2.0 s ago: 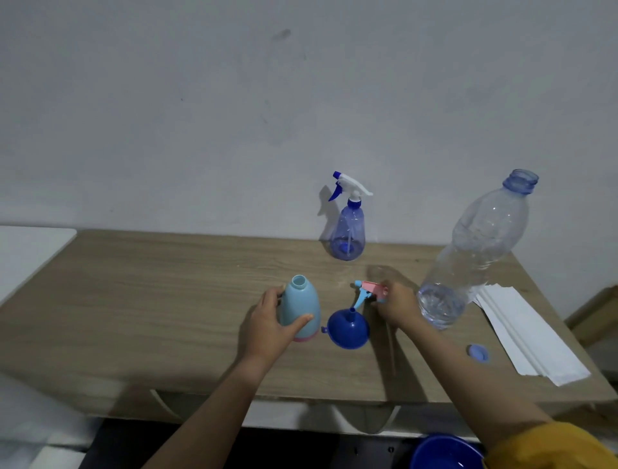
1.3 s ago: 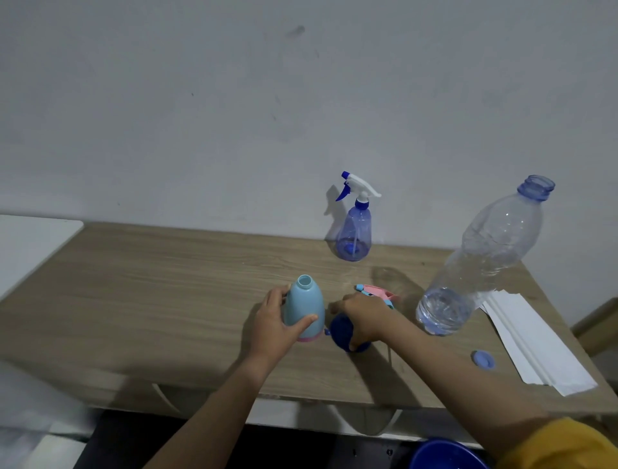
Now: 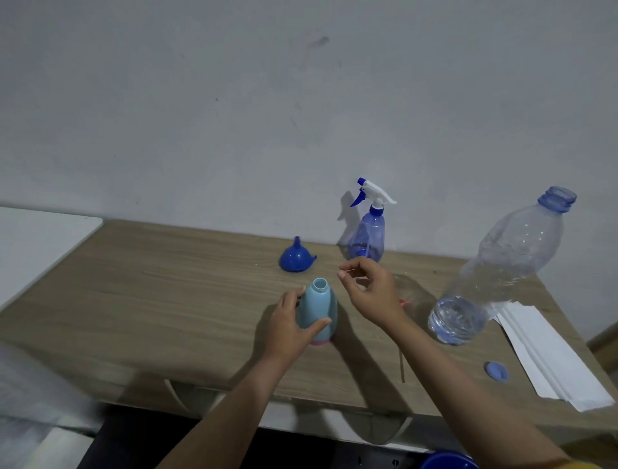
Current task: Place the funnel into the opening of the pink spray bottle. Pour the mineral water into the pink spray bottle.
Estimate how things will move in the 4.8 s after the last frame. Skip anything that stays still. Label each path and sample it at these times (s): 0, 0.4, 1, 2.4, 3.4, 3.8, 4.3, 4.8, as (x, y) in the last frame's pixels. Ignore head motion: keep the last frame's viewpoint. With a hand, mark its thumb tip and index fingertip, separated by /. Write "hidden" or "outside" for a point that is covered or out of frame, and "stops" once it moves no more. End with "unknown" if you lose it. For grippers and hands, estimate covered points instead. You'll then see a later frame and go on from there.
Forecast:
light blue spray bottle with pink base: (319, 309) (318, 310) (317, 308) (320, 313) (327, 318) (324, 319) (322, 323) (318, 324)
blue funnel: (296, 257) (311, 251) (304, 244) (321, 270) stops
clear plastic water bottle: (502, 266) (502, 266) (502, 266) (502, 266) (473, 248) (449, 338) (467, 339) (469, 337)
left hand: (329, 322)/(306, 293) (329, 320)/(308, 290) (328, 322)/(307, 291) (340, 318)/(297, 273) (340, 290)/(311, 255) (340, 289)/(313, 256) (338, 287)/(306, 250) (337, 287)/(307, 252)
right hand: (339, 272)/(341, 271) (311, 260)/(320, 235) (295, 251)/(293, 223) (370, 283)/(388, 256) (449, 217)/(499, 158) (381, 285)/(379, 229) (374, 303)/(352, 252) (377, 311)/(348, 258)

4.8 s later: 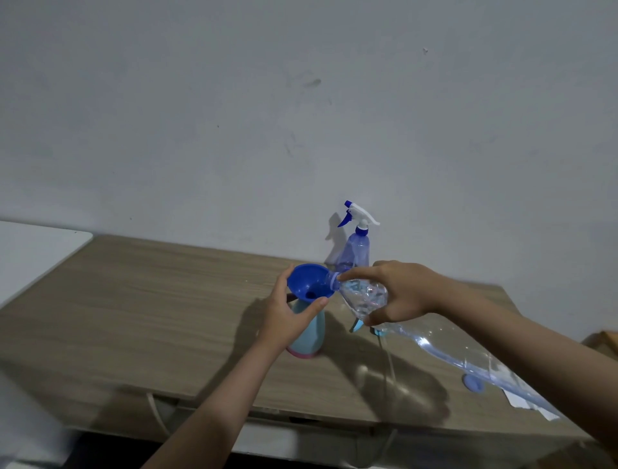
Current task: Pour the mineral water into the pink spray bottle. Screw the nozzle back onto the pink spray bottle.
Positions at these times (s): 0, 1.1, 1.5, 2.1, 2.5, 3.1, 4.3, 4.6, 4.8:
blue funnel: (310, 282) (313, 282) (312, 282) (312, 282) (313, 282) (300, 280) (344, 361) stops
clear plastic water bottle: (444, 343) (420, 340) (434, 272) (451, 272) stops
left hand: (326, 298)/(298, 266) (326, 300)/(301, 267) (325, 301)/(302, 268) (327, 301)/(300, 269) (331, 300)/(298, 266) (323, 315)/(305, 300) (321, 318)/(301, 297) stops
right hand: (363, 319)/(336, 271) (359, 298)/(356, 240) (417, 245)/(461, 198) (443, 254)/(490, 221) (409, 262)/(439, 228) (293, 305)/(288, 254) (328, 376)/(353, 346) (366, 347)/(376, 338) (381, 322)/(390, 318)

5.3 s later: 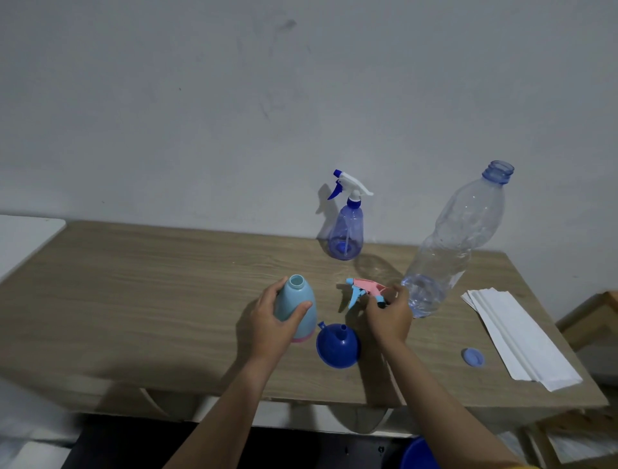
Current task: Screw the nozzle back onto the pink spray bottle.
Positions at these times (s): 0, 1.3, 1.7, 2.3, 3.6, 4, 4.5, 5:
light blue spray bottle with pink base: (297, 308) (291, 310) (286, 312) (288, 309) (290, 313) (291, 346) (270, 417) (270, 453)
pink and blue spray nozzle: (367, 289) (296, 252) (287, 273) (295, 263) (299, 265) (284, 273) (239, 331) (225, 366)
left hand: (308, 304)/(287, 280) (309, 304)/(289, 282) (306, 303)/(286, 280) (308, 306)/(290, 280) (296, 315)/(291, 286) (266, 334)/(249, 309) (201, 361)/(172, 345) (197, 381)/(174, 375)
right hand: (374, 298)/(387, 287) (298, 267)/(313, 246) (292, 288)/(305, 265) (297, 289)/(295, 273) (286, 285)/(322, 264) (279, 284)/(284, 269) (244, 335)/(248, 338) (234, 372)/(241, 374)

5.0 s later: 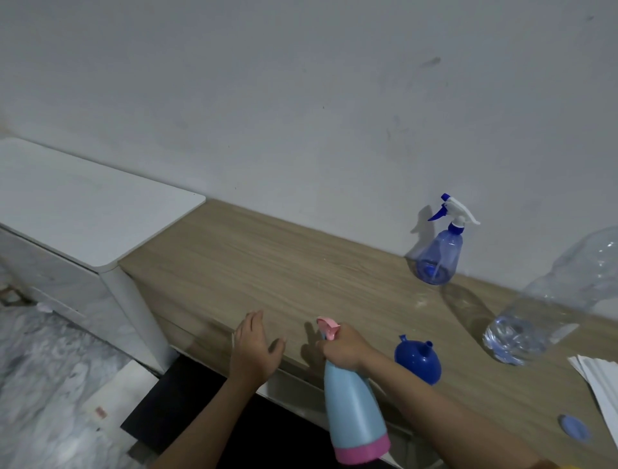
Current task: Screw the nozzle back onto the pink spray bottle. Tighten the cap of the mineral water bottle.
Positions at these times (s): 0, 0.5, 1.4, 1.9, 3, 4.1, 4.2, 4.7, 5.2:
light blue spray bottle with pink base: (353, 411) (381, 382) (383, 250) (392, 242) stops
pink and blue spray nozzle: (327, 328) (373, 300) (384, 197) (393, 203) (399, 206) stops
clear plastic water bottle: (560, 295) (560, 295) (560, 295) (560, 295) (560, 295) (582, 300) (580, 300) (585, 298) (580, 296)
blue bottle cap: (575, 426) (575, 426) hidden hidden hidden outside outside outside outside
left hand: (285, 344)/(264, 335) (323, 330)/(296, 306) (389, 265)/(373, 243) (395, 243)/(385, 226) (617, 325)/(543, 254) outside/(577, 249) outside/(573, 249) outside/(583, 250) (613, 291)/(573, 250)
right hand: (318, 346)/(324, 350) (362, 315)/(363, 320) (383, 192)/(388, 197) (397, 206)/(400, 203) (558, 417)/(552, 397) outside outside outside outside

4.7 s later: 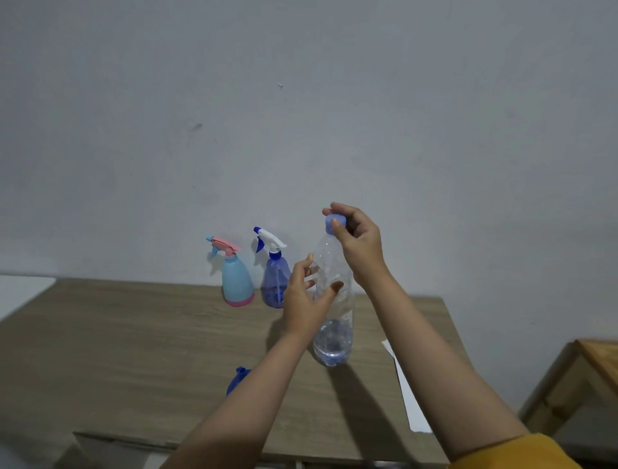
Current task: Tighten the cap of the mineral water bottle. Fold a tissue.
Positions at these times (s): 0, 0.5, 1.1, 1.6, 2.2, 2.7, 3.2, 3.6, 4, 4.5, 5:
blue funnel: (238, 380) (238, 380) (238, 380) (238, 380) (250, 389) (290, 318) (325, 298) stops
clear plastic water bottle: (333, 292) (332, 291) (333, 292) (335, 289) (339, 283) (361, 242) (367, 241) (366, 243) (360, 252) stops
blue bottle cap: (335, 223) (336, 222) (337, 224) (337, 223) (337, 222) (367, 178) (366, 187) stops
white tissue: hidden hidden hidden hidden hidden hidden hidden hidden (427, 368) (435, 381) (437, 386)
left hand: (341, 282)/(315, 255) (340, 282)/(314, 256) (341, 283)/(313, 254) (284, 355)/(254, 320) (254, 406)/(247, 369) (295, 328)/(287, 305) (326, 304)/(318, 286) (332, 306)/(306, 279) (371, 357)/(367, 335) (419, 369)/(429, 364) (433, 344)/(438, 344)
right hand: (331, 221)/(333, 209) (328, 221)/(329, 216) (319, 224)/(339, 221) (320, 292)/(357, 264) (308, 325)/(348, 294) (327, 276)/(369, 256) (340, 271)/(378, 253) (336, 285)/(383, 269) (407, 375)/(417, 370) (435, 401)/(435, 403) (454, 376)/(450, 374)

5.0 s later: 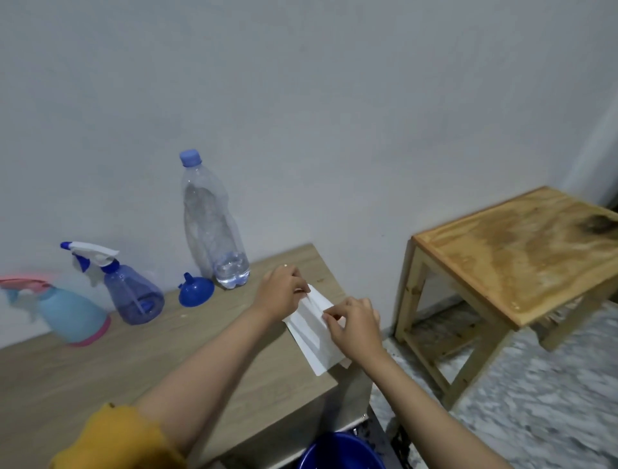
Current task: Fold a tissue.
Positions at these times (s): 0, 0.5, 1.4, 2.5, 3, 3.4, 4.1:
white tissue: (315, 327) (312, 320) (218, 298) outside outside outside (117, 384)
left hand: (305, 291)/(309, 288) (297, 260)/(300, 261) (201, 295)/(207, 290) outside outside outside (102, 386)/(120, 355)
right hand: (325, 311)/(323, 310) (327, 273)/(325, 280) (230, 310)/(237, 319) outside outside outside (84, 419)/(114, 377)

